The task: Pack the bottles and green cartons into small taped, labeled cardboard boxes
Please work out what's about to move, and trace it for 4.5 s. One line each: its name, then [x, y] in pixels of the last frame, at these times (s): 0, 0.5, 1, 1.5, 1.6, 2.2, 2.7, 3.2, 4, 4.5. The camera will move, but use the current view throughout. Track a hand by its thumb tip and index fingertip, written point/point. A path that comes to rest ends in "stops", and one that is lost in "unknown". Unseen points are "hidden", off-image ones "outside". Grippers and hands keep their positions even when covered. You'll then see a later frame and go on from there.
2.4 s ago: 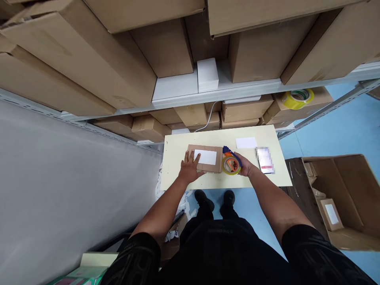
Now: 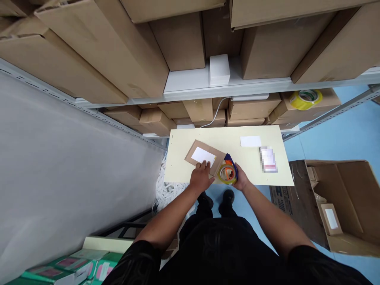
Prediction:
orange and blue tape dispenser: [228, 170] [226, 162] [224, 179] [223, 157] [223, 157] [231, 200] [212, 190] [241, 167] [240, 164] [240, 164]
left hand: [214, 177]/[210, 161] [206, 169]/[200, 152] [213, 169]/[202, 155] [210, 179]/[206, 157] [210, 179]/[206, 157] [213, 174]/[205, 155] [214, 174]/[206, 155] [204, 166]/[205, 156] [193, 149]/[192, 146] [184, 152]/[187, 157]
right hand: [233, 164]/[224, 166] [230, 154]/[223, 160] [231, 172]/[222, 173] [226, 147]/[221, 154] [226, 148]/[221, 154] [232, 186]/[227, 194] [207, 184]/[214, 190] [236, 174]/[239, 175] [217, 166]/[214, 169] [220, 148]/[217, 155]

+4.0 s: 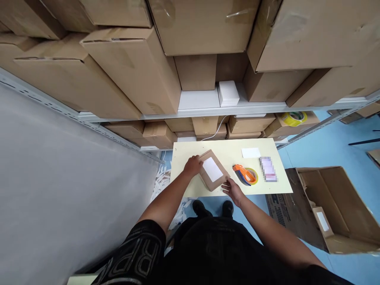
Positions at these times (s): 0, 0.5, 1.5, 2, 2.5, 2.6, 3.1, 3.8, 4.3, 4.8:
white adhesive label: [251, 153] [251, 153] [251, 153] [251, 153] [251, 153] [251, 153] [251, 153] [246, 152] [239, 149] [233, 148]
left hand: [202, 162]/[200, 158] [193, 165]/[195, 170] [194, 171]/[194, 168] [239, 158]/[239, 158] [249, 155]/[248, 153] [248, 154]/[248, 154] [246, 153]/[246, 155] [244, 155]/[245, 153] [239, 146]/[239, 149] [234, 149]/[232, 148]
right hand: [227, 177]/[223, 180] [228, 160]/[225, 166] [235, 172]/[232, 176] [256, 163]/[254, 168] [265, 163]/[262, 167] [264, 163]/[262, 167] [262, 164]/[259, 167] [255, 157]/[250, 150] [247, 158]/[240, 151] [246, 157]/[241, 149]

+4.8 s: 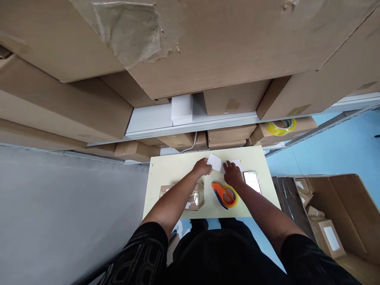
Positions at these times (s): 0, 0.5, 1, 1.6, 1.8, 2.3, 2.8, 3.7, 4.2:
white adhesive label: [214, 162] [214, 166] [213, 164] [213, 169] [214, 172] [204, 167] [189, 172] [159, 206] [165, 220]
left hand: [212, 167]/[211, 165] [207, 165]/[205, 170] [210, 162]/[208, 166] [207, 166]/[207, 170] [206, 172]/[205, 175] [194, 169]/[194, 171] [168, 203]/[171, 196] [94, 274]/[116, 255] [132, 263]/[145, 251]
right hand: [227, 173]/[223, 163] [226, 173]/[222, 163] [225, 174]/[222, 162] [225, 173]/[223, 162] [225, 174]/[223, 162] [225, 176]/[224, 161] [175, 185]/[182, 182] [139, 226]/[152, 216] [133, 265]/[134, 255]

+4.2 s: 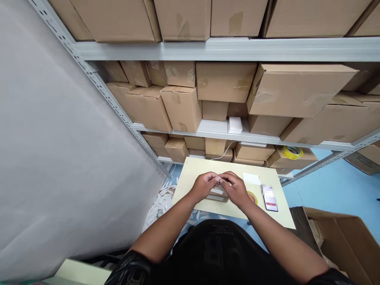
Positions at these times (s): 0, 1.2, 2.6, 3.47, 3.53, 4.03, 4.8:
small brown cardboard box: [215, 192] [215, 192] [215, 192] [214, 189] [214, 189] [215, 189] [216, 175]
white adhesive label: [220, 179] [212, 176] [219, 188] [216, 190] [216, 190] [215, 190] [211, 173]
left hand: [220, 178]/[219, 182] [165, 189]/[165, 191] [205, 179]/[203, 181] [203, 184]/[203, 184] [203, 184]/[203, 184] [198, 183]/[199, 183] [207, 172]/[208, 173]
right hand: [220, 180]/[217, 178] [209, 167]/[211, 169] [224, 184]/[224, 185] [223, 191]/[221, 192] [224, 191]/[221, 192] [231, 193]/[230, 191] [243, 176]/[238, 174]

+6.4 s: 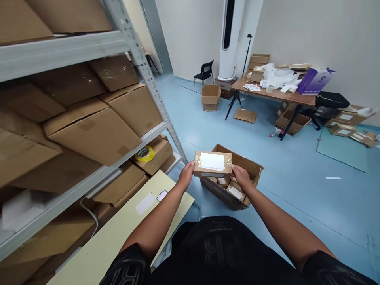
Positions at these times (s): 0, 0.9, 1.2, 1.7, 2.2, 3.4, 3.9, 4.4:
small brown cardboard box: [213, 164] [222, 179] [222, 179] [222, 179] hidden hidden hidden hidden
white adhesive label: [212, 162] [222, 177] [222, 177] [222, 177] hidden hidden hidden hidden
left hand: [193, 161]/[197, 161] [213, 141]/[215, 146] [211, 146]/[213, 152] [203, 179]/[206, 182] outside/[156, 278] unknown

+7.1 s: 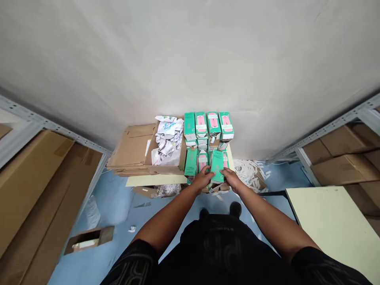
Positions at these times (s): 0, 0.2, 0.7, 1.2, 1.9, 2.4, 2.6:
green carton: [217, 165] [228, 167] [286, 187] [344, 219] [338, 211] [374, 218] [378, 222]
right hand: [220, 171]/[218, 170] [231, 173]/[229, 171] [289, 196]/[285, 190] [348, 227]/[340, 221] [343, 215]/[333, 214] [359, 224]/[349, 219] [366, 230]/[359, 229]

